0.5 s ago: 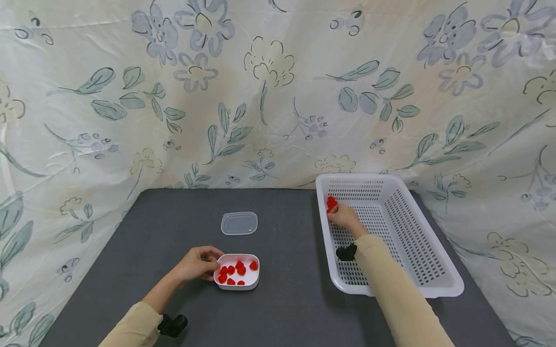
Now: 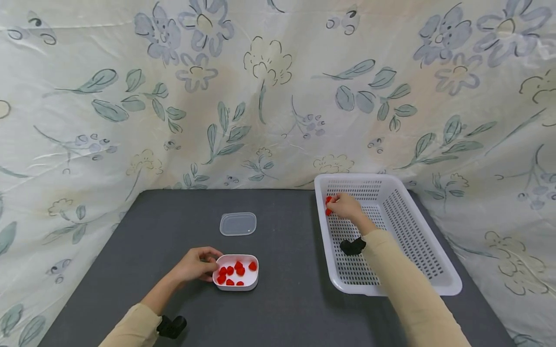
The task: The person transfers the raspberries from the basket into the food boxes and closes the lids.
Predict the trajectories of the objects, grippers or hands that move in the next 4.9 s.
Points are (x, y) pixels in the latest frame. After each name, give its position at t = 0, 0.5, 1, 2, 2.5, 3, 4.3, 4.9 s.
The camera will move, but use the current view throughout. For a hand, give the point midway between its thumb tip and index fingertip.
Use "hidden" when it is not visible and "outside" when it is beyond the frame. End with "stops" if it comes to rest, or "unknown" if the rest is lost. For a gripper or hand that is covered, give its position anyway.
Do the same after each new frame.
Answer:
red raspberry: (328, 205) (327, 197) (310, 195) (257, 235) (240, 256) (237, 279) stops
right hand: (334, 206) (330, 197) (310, 199) (259, 238) (242, 259) (238, 267) (303, 189) (337, 196)

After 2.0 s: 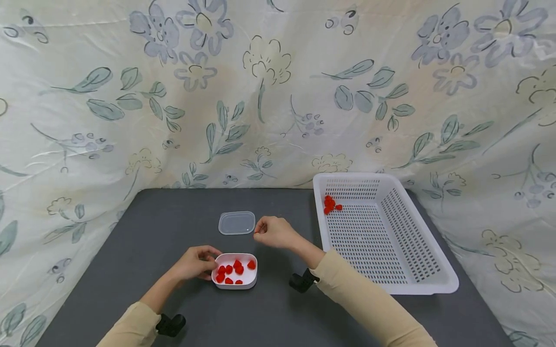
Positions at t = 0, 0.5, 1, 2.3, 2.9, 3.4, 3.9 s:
red raspberry: (256, 233) (239, 255) (236, 277) stops
right hand: (258, 237) (241, 257) (237, 265) (302, 188) (336, 195) (344, 202) (342, 208)

